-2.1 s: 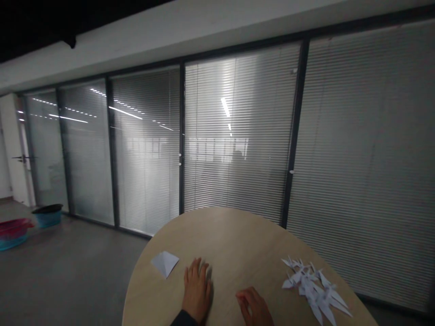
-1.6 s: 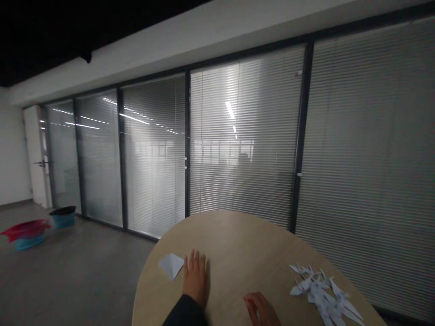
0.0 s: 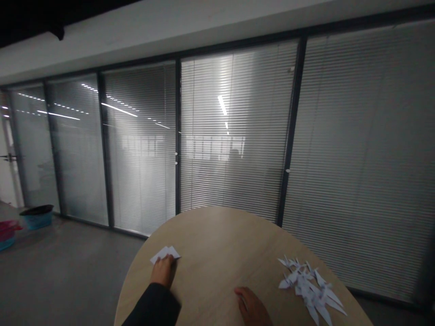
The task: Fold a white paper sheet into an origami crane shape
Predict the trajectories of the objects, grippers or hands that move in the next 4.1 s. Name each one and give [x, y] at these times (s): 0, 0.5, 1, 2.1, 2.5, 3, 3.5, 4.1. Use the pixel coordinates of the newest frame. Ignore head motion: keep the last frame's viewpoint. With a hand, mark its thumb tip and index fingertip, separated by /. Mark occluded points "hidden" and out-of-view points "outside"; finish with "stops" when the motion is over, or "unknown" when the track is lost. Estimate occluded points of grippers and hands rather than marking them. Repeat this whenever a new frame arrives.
right hand: [240, 297]/[234, 292] [240, 296]/[234, 291] [234, 303]/[234, 284] stops

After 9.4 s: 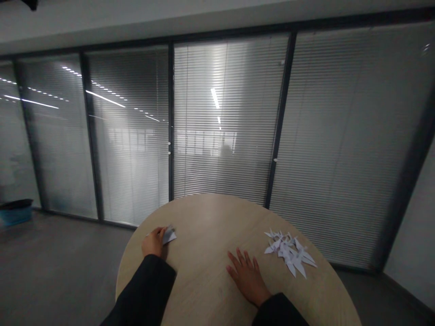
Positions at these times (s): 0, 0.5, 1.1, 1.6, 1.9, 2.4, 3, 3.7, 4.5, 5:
white paper sheet with a printed side: [170, 230] [179, 227] [212, 244] [218, 255] [217, 255] [217, 261] [215, 256] [216, 254] [218, 247] [222, 249]
right hand: [228, 267]/[229, 253] [228, 267]/[229, 252] [223, 249]/[222, 242] [221, 254]/[221, 249] [223, 256]/[224, 243] [225, 258]/[223, 241] [226, 263]/[216, 249] [222, 270]/[216, 254] [226, 251]/[222, 252] [229, 249]/[230, 252]

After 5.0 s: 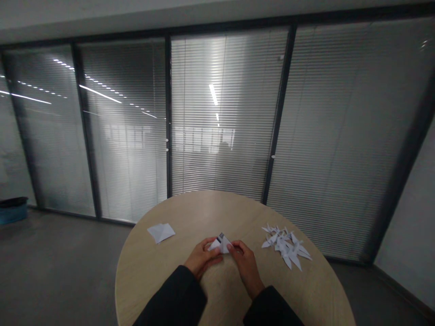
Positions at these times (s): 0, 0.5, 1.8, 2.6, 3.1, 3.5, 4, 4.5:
white paper sheet with a printed side: [220, 244] [220, 246] [220, 248] [223, 257] [221, 257] [216, 254] stops
left hand: [220, 249]/[218, 240] [222, 255]/[220, 241] [220, 249]/[217, 242] [224, 256]/[222, 249] [219, 252]/[217, 238] [217, 245]/[213, 234] [213, 237]/[213, 242] [213, 237]/[213, 240]
right hand: [228, 244]/[228, 247] [228, 245]/[234, 241] [226, 246]/[226, 248] [225, 246]/[226, 247] [225, 247]/[226, 249] [222, 252]/[222, 253] stops

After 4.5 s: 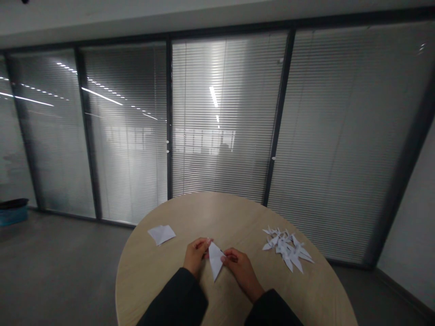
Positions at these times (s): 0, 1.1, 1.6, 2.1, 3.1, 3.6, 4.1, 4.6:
white paper sheet with a printed side: [215, 260] [219, 250] [218, 249] [220, 249] [222, 246] [221, 248] [218, 256] [217, 258]
left hand: [213, 240]/[213, 243] [219, 246]/[217, 252] [218, 246]/[216, 251] [221, 250]/[221, 258] [224, 260]/[221, 267] [223, 257]/[221, 259] [220, 250]/[220, 256] [220, 249]/[217, 258]
right hand: [221, 257]/[221, 258] [223, 252]/[225, 253] [223, 253]/[223, 252] [224, 250]/[225, 251] [228, 248]/[228, 248] [227, 250]/[227, 250] [222, 254]/[224, 253] [222, 253]/[222, 255]

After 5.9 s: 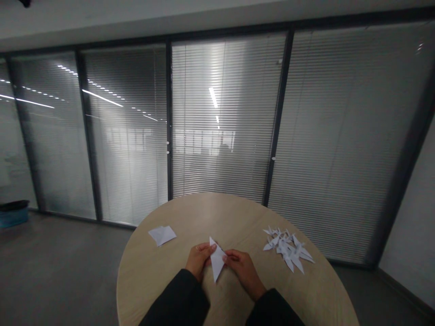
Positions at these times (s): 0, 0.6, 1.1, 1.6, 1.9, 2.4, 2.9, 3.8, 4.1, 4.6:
left hand: [217, 245]/[218, 247] [212, 241]/[215, 241] [212, 240]/[213, 240] [212, 240]/[214, 242] [212, 239]/[214, 243] [211, 238]/[213, 243] [218, 244]/[217, 244] [214, 241]/[217, 245] stops
right hand: [221, 256]/[220, 257] [222, 257]/[220, 257] [220, 258]/[219, 257] [218, 258]/[218, 260] [219, 256]/[218, 261] [219, 256]/[218, 264] [221, 253]/[221, 262] [220, 254]/[220, 264] stops

